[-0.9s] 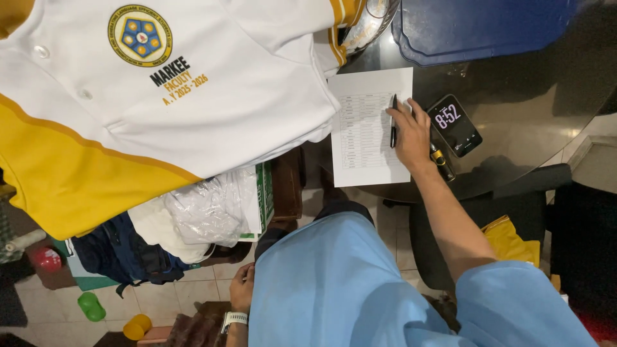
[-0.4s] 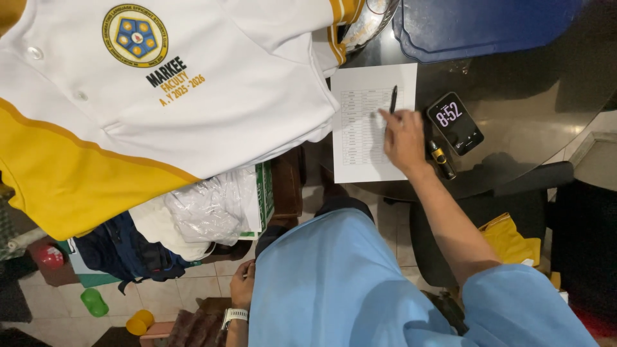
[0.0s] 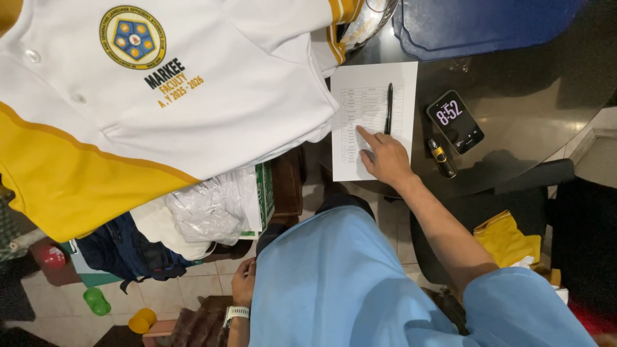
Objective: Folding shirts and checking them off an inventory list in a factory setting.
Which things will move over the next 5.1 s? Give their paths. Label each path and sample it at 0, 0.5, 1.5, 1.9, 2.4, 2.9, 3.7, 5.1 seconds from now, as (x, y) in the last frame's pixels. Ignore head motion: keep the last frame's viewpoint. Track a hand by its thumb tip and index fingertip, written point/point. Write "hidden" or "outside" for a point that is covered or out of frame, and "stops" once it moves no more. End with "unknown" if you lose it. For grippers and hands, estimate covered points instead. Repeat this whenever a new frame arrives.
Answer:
black pen: (389, 109) (389, 109) (389, 109) (389, 109) (389, 109) (389, 109) (384, 176) (370, 173)
left hand: (253, 263)/(256, 259) (253, 263)/(256, 259) (253, 264)/(257, 260) (253, 264)/(256, 260) (254, 263)/(257, 259) (253, 261)/(256, 258) (253, 260)/(257, 257) (238, 272)/(241, 269)
right hand: (364, 152)/(359, 129) (363, 153)/(358, 130) (359, 156)/(357, 138) (360, 156)/(358, 139) (362, 157)/(358, 139) (401, 134)/(399, 126) (371, 158)/(368, 168) (366, 155)/(366, 173)

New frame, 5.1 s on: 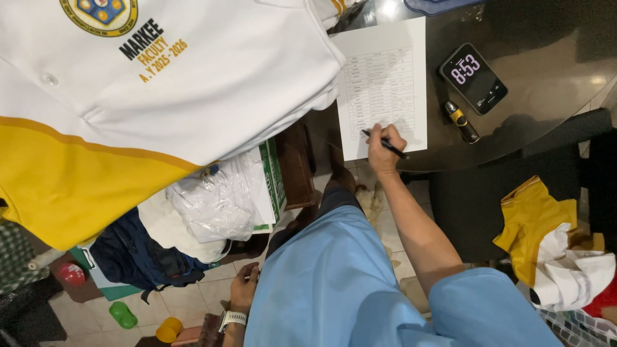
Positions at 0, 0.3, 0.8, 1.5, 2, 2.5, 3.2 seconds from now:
black pen: (386, 144) (409, 139) (408, 126) (409, 127) (410, 130) stops
right hand: (379, 125)/(381, 144) (398, 120)/(397, 118) (403, 117)/(407, 105) (402, 117)/(407, 106) (407, 118)/(413, 104) (412, 121)/(414, 106) (419, 131)/(420, 104)

